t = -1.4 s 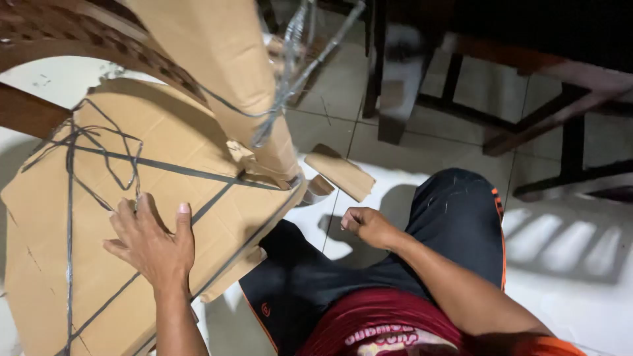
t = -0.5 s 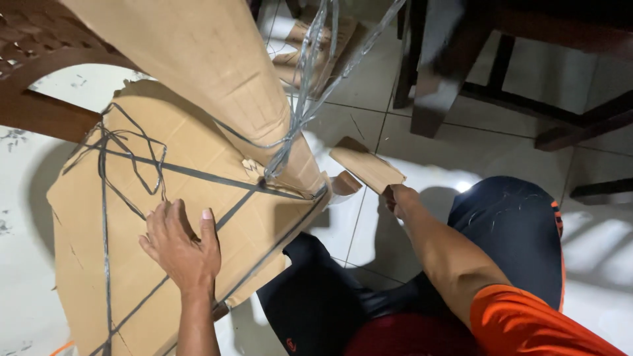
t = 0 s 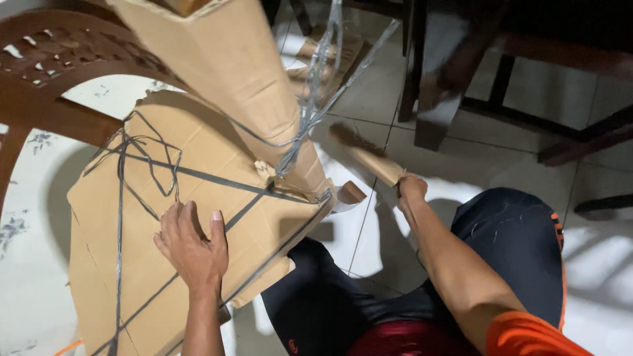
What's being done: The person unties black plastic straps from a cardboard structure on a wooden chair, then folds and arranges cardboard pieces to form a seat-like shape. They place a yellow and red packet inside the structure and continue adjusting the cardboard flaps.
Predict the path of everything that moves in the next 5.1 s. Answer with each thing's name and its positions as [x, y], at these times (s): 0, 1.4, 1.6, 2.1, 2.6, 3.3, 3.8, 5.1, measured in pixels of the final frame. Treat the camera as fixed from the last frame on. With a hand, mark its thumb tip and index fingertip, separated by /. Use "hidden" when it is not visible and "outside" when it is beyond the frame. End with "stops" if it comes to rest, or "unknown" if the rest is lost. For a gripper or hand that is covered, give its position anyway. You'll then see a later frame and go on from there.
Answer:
folded brown cardboard piece: [368, 158] [348, 268] [352, 283] outside outside outside outside outside
left hand: [217, 217]/[191, 204] [395, 275]/[361, 231] [396, 304]/[366, 249] [300, 334]/outside outside outside outside outside
right hand: [402, 180]/[402, 180] [377, 247]/[348, 220] [381, 248]/[348, 231] [328, 292]/[308, 279] [241, 274]/[220, 264] [231, 256]/[225, 240] [240, 249]/[234, 240] [220, 258]/[218, 254]

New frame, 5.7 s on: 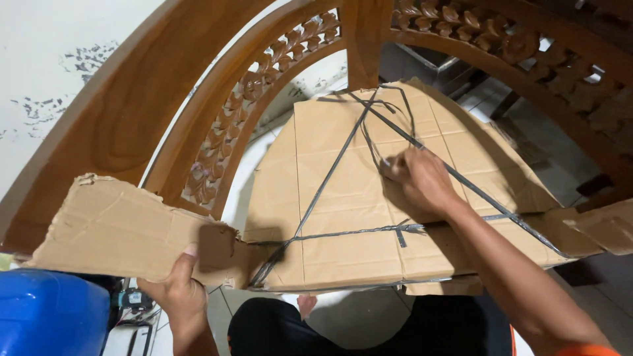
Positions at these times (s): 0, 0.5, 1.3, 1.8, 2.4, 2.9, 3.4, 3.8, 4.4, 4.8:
folded brown cardboard piece: [133, 235] [137, 236] [140, 233] [148, 232] [145, 233] [158, 233] [147, 235] [135, 234] [137, 231] [151, 234]
black plastic strap: [391, 143] [434, 169] [460, 111] hidden hidden [398, 140] [378, 155] [377, 143] [438, 115] [446, 151]
black plastic strap: hidden [410, 212] [436, 220] [448, 214] [469, 203] [437, 182] [420, 181] [480, 193] [453, 215] [442, 211]
left hand: [190, 245]/[151, 234] [188, 247]/[139, 244] [193, 247]/[152, 239] [192, 246]/[147, 238] [195, 248]/[150, 229] [197, 247]/[154, 236] [195, 248]/[149, 234] [203, 247]/[153, 234] [196, 246]/[154, 238] [198, 249]/[165, 229]
right hand: [398, 171]/[399, 178] [502, 204]/[496, 222] [457, 114]/[463, 122] unknown

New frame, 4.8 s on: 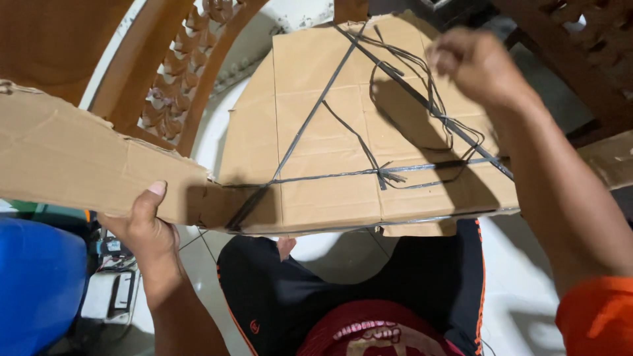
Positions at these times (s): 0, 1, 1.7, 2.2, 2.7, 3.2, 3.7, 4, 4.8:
folded brown cardboard piece: [97, 160] [85, 161] [83, 168] stops
black plastic strap: [430, 89] [417, 143] [412, 146] [350, 224] [406, 220] [377, 254] [349, 176] [311, 173] [299, 183]
left hand: [159, 184]/[120, 162] [141, 190]/[95, 175] [274, 226]/[294, 206] [257, 208]/[276, 228] [247, 210]/[258, 235] [285, 239]/[297, 209] [278, 197]/[278, 213] [217, 162]/[236, 180] [234, 143]/[248, 156]
right hand: [436, 56]/[426, 58] [410, 148]/[415, 147] [419, 151]/[416, 148] [377, 231]/[376, 216] [508, 179]/[501, 191] [499, 164]/[512, 138] [420, 155]/[411, 175] [401, 185]/[395, 203] [419, 161]/[416, 125]

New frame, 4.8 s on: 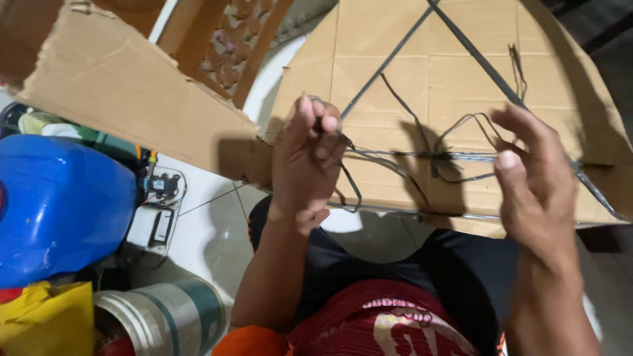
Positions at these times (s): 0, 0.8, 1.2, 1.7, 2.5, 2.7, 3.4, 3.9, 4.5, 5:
black plastic strap: [366, 156] [399, 102] [363, 106] [360, 112] [320, 44] [279, 11] [223, 35] [220, 34] [190, 68] [185, 97]
left hand: [304, 102]/[317, 118] [364, 93]/[385, 88] [323, 78]/[340, 76] [306, 83]/[319, 86] [151, 200]/[186, 184] [103, 149]/[134, 135] [119, 37]/[140, 32] [61, 78]/[80, 83] [147, 162]/[139, 151] [173, 132]/[162, 130]
right hand: [508, 152]/[511, 110] [413, 129]/[401, 146] [391, 141]/[382, 158] [408, 144]/[401, 137] [366, 63]/[371, 69] [321, 28]/[326, 41] [237, 36]/[243, 40] [262, 12]/[270, 27] [234, 57]/[248, 82] [206, 124]/[208, 135]

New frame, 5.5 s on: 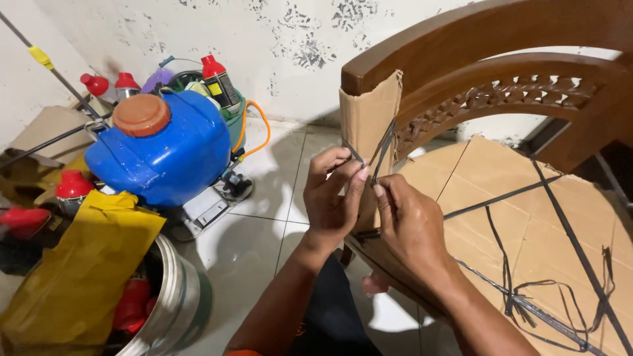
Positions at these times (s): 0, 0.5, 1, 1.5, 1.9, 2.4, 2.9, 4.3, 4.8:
black plastic strap: [382, 148] [388, 147] [390, 140] [386, 144] [388, 144] [385, 147] [394, 143] [389, 146] [388, 149]
left hand: [363, 168]/[364, 159] [368, 175]/[370, 171] [383, 172]/[396, 162] [386, 178]/[390, 170] [382, 181]/[392, 170] [386, 175]/[392, 175] [375, 167]/[378, 164] [400, 167]/[402, 163] [397, 180]/[404, 169]
right hand: [378, 189]/[377, 187] [390, 176]/[385, 177] [397, 176]/[394, 180] [402, 187]/[394, 189] [396, 146]/[390, 158] [395, 173]/[384, 145] [409, 156]/[404, 162] [418, 161]/[413, 151] [414, 167]/[402, 148]

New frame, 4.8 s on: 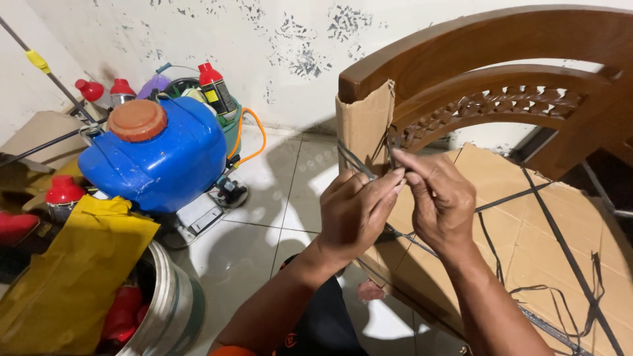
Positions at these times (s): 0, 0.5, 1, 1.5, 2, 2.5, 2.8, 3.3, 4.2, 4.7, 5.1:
black plastic strap: [384, 153] [384, 156] [413, 124] [418, 122] [417, 125] [395, 146] [387, 149] [384, 154] [384, 158] [376, 145] [371, 149]
left hand: [393, 184]/[400, 172] [389, 188]/[385, 182] [276, 130]/[259, 119] [287, 140]/[288, 139] [288, 163]/[291, 169] [373, 181]/[388, 168] [374, 183]/[391, 167] [381, 177]/[387, 164] [375, 165]/[378, 159] [371, 149]/[357, 160] [366, 141]/[355, 157]
right hand: [409, 171]/[398, 153] [390, 173]/[377, 172] [488, 124]/[470, 131] [492, 115]/[473, 116] [504, 116]/[485, 125] [441, 154]/[427, 161] [399, 179]/[400, 177] [381, 181]/[384, 178] [400, 163]/[396, 144] [372, 162]/[377, 155] [369, 162]/[375, 166]

